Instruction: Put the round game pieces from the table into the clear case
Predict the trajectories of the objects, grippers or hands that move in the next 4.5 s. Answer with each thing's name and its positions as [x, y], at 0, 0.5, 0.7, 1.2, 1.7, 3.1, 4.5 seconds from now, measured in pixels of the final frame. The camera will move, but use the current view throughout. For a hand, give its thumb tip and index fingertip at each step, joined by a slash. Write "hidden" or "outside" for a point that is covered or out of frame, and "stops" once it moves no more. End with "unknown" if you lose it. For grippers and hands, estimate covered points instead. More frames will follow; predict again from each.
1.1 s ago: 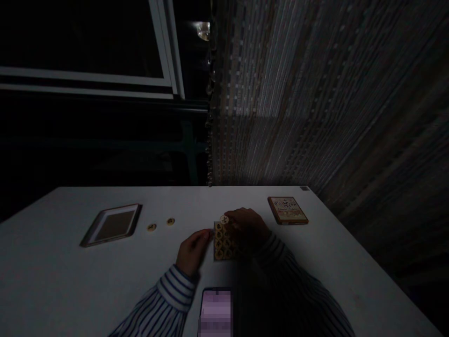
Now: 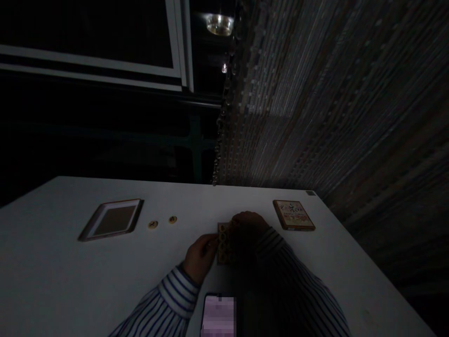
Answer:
left hand: [217, 242]/[220, 237] [217, 242]/[220, 237] [217, 242]/[220, 237] [217, 243]/[220, 238] [217, 243]/[220, 238] [216, 243]/[220, 239] [220, 264]/[222, 237]
right hand: [235, 227]/[234, 223] [235, 227]/[236, 226] [235, 227]/[236, 227] [235, 226]/[236, 227] [235, 227]/[236, 228] [234, 227]/[235, 228] [250, 225]/[250, 225]

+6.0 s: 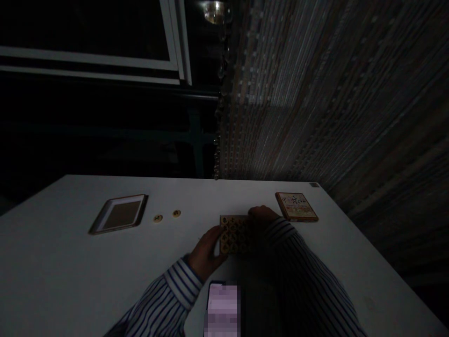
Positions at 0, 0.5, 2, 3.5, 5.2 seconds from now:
round wooden game piece: [158, 218] [158, 218] [157, 217] [164, 217] [219, 224]
left hand: [223, 254]/[224, 228] [222, 245]/[220, 227] [158, 221]/[157, 212] [167, 221]/[162, 213] [219, 229]/[216, 218]
right hand: [251, 218]/[251, 217] [253, 213]/[251, 210] [177, 234]/[175, 232] [196, 223]/[192, 218] unknown

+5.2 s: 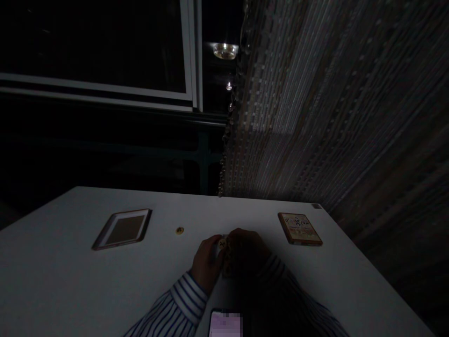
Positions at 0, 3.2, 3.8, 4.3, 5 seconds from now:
round wooden game piece: [222, 243] [222, 246] [223, 245] [226, 242] [245, 231]

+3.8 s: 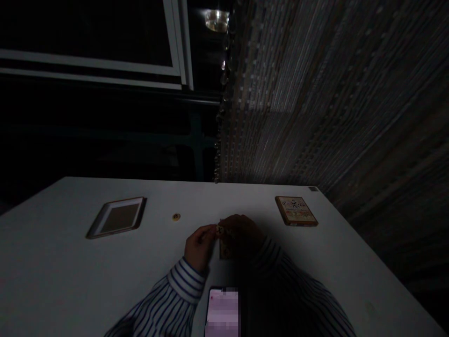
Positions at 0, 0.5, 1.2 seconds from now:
round wooden game piece: [220, 229] [223, 227] [242, 215]
right hand: [221, 235]/[220, 228] [224, 233]/[224, 226] [242, 220]/[240, 211]

